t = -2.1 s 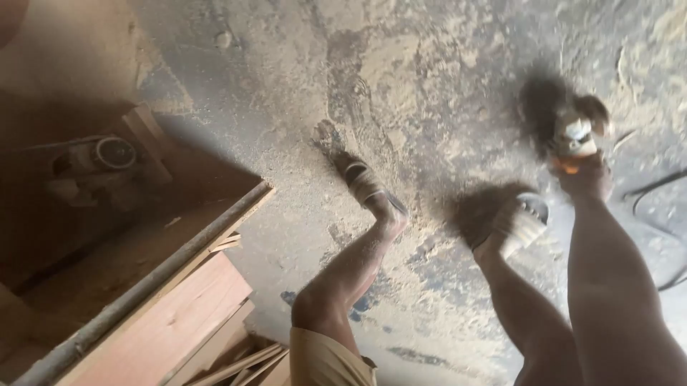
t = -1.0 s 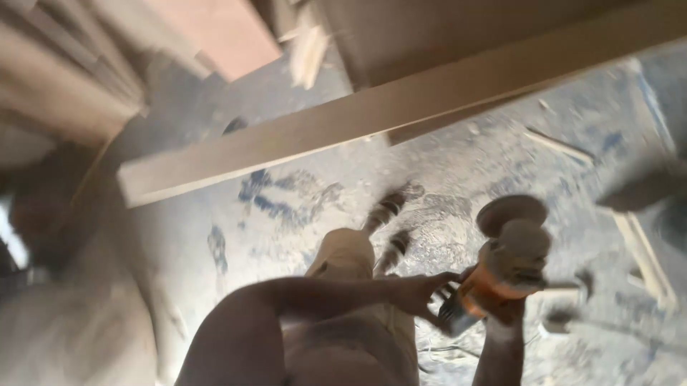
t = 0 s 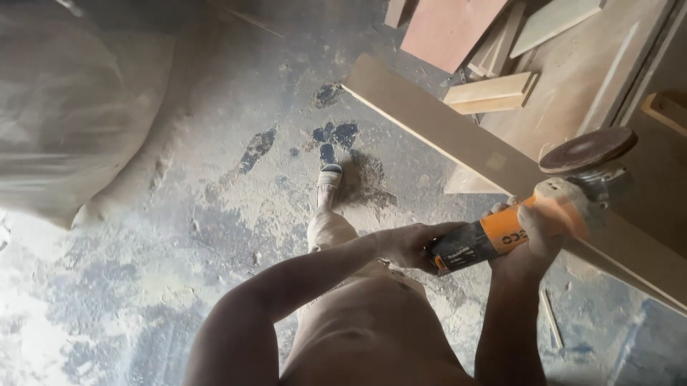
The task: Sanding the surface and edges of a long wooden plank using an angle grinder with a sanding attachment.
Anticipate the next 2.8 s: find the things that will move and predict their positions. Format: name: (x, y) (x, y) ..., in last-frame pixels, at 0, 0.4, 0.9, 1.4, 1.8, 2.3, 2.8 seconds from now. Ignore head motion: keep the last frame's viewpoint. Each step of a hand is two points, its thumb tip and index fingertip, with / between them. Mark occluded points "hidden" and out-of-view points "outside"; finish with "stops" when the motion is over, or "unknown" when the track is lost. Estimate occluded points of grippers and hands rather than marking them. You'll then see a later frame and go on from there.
orange angle grinder with sanding disc: (528, 218) (453, 100) (379, 84) (434, 23) (574, 256) (631, 365) (644, 361)
long wooden plank: (513, 177) (513, 177) (515, 120) (518, 147) (565, 203) (628, 245) (641, 271)
left hand: (441, 270)/(469, 222) (321, 102)/(344, 106) (304, 79)/(367, 83) (339, 79)/(353, 92) (397, 130)/(392, 125) (502, 204)/(528, 157) (551, 246)/(595, 215)
right hand: (541, 204)/(534, 196) (439, 108)/(475, 65) (386, 96)/(373, 58) (423, 45)/outside (553, 242)/(629, 251) (607, 350)/(682, 373) (621, 350)/outside

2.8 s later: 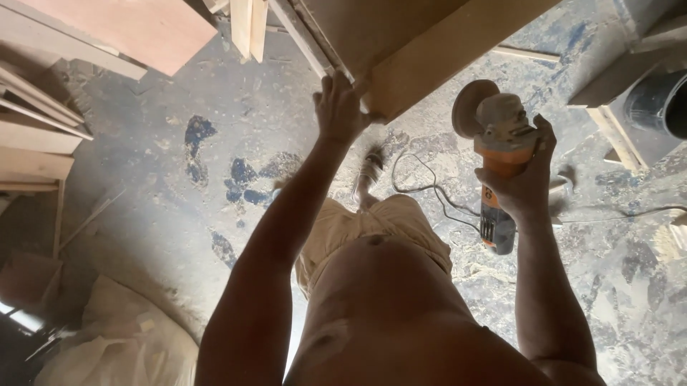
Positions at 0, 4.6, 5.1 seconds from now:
orange angle grinder with sanding disc: (502, 161) (467, 102) (504, 73)
right hand: (481, 171)/(532, 123) (461, 124)/(481, 81) (506, 101)/(525, 47)

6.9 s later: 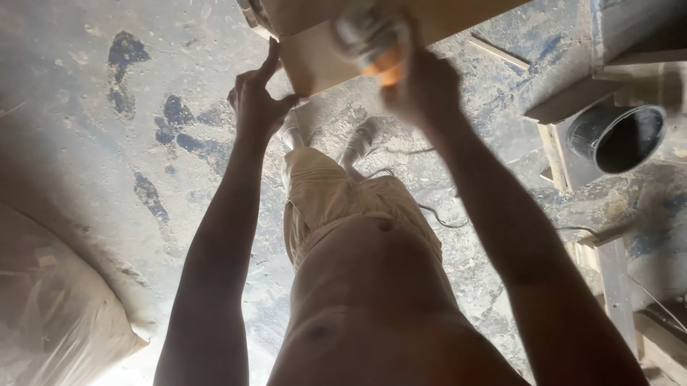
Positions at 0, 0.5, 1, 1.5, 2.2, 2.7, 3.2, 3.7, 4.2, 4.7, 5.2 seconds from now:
orange angle grinder with sanding disc: (382, 59) (372, 84) (573, 37) (424, 59) (456, 26) outside (401, 44) (504, 3) (443, 55) (624, 65) (515, 49)
long wooden plank: (413, 24) (394, 25) (375, 34) (382, 29) (390, 25) (396, 20) (415, 12) (386, 26) (413, 14) (395, 16) (352, 32)
left hand: (303, 99)/(269, 37) (307, 93)/(272, 36) (304, 92)/(269, 34) (305, 90)/(269, 32) (299, 95)/(269, 39) (296, 96)/(266, 40) (300, 94)/(266, 40) (302, 96)/(272, 39) (300, 101)/(292, 27) (247, 100)/(229, 50) (226, 133)/(172, 69)
right hand: (395, 84)/(402, 10) (376, 114)/(398, 40) (553, 60)/(582, 37) (428, 96)/(450, 19) (456, 64)/(468, 38) (506, 35)/outside (412, 78)/(422, 52) (492, 37)/outside (435, 84)/(455, 69) (615, 38)/outside (480, 88)/outside

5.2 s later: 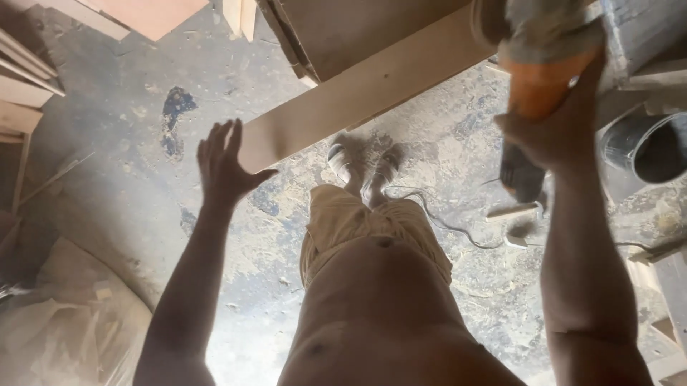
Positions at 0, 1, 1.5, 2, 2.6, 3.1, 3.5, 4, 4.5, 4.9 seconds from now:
orange angle grinder with sanding disc: (539, 84) (537, 83) (337, 158) (491, 90) (382, 123) (389, 115) (352, 118) (391, 108) (439, 110) (601, 86)
long wooden plank: (386, 77) (370, 85) (363, 94) (347, 106) (324, 111) (313, 114) (312, 118) (320, 114) (339, 100) (389, 75)
left hand: (279, 170)/(236, 120) (276, 161)/(253, 115) (270, 148)/(245, 118) (251, 159)/(247, 120) (237, 158)/(232, 113) (238, 160)/(228, 113) (237, 160)/(224, 112) (233, 164)/(227, 113) (266, 152)/(241, 110) (330, 88)/(290, 53)
right hand: (510, 117)/(600, 20) (513, 103)/(568, 43) (354, 188)/(343, 133) (480, 116)/(514, 72) (387, 152)/(402, 110) (388, 150)/(406, 131) (368, 152)/(371, 89) (392, 147)/(400, 142) (429, 149)/(455, 109) (559, 99)/(589, 72)

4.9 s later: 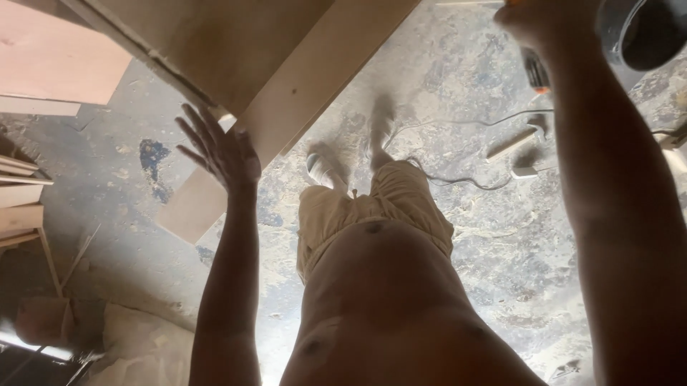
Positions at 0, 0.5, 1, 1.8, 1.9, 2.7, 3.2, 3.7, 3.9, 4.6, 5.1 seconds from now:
orange angle grinder with sanding disc: (524, 21) (450, 13) (393, 15) (334, 111) (365, 81) (387, 77) outside (348, 85) outside (420, 25) outside
long wooden plank: (303, 86) (308, 82) (310, 77) (320, 63) (310, 73) (353, 29) (323, 62) (328, 54) (322, 65) (364, 14) outside
left hand: (244, 126)/(196, 102) (240, 126)/(196, 104) (232, 127)/(194, 104) (235, 128)/(198, 103) (234, 127)/(200, 103) (287, 101)/(234, 73) (263, 192)/(215, 172) (274, 178)/(236, 154) (276, 179)/(236, 154) (342, 99)/(300, 72) (373, 46)/(333, 17)
right hand: (484, 50)/(508, 9) (454, 53)/(462, 33) (414, 52)/(426, 35) (360, 141)/(337, 73) (385, 123)/(390, 96) (410, 108)/(388, 30) (504, 3)/outside (356, 115)/(350, 42) (452, 32)/outside (438, 70)/outside outside

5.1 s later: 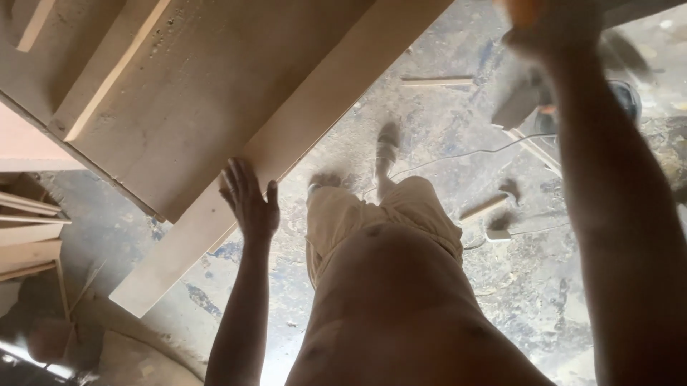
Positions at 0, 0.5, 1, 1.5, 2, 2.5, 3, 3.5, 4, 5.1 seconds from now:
orange angle grinder with sanding disc: (526, 16) (354, 120) (374, 60) (367, 69) (416, 88) (387, 87) outside outside (370, 65) (362, 100)
long wooden plank: (301, 127) (297, 128) (290, 133) (285, 137) (284, 142) (296, 123) (329, 94) (329, 92) (315, 102) (308, 107)
left hand: (274, 180)/(242, 158) (266, 191)/(228, 177) (263, 196)/(227, 177) (263, 197)/(227, 177) (270, 200)/(233, 179) (325, 174)/(301, 137) (314, 140)/(275, 115) (318, 138)/(276, 114) (308, 141)/(259, 115) (291, 153)/(257, 116)
right hand: (505, 47)/(543, 12) (374, 147)/(380, 132) (398, 96)/(386, 8) (390, 107)/(393, 105) (413, 128)/(434, 109) (396, 135)/(410, 107) outside outside (403, 100)/(371, 30) (381, 129)/(355, 63)

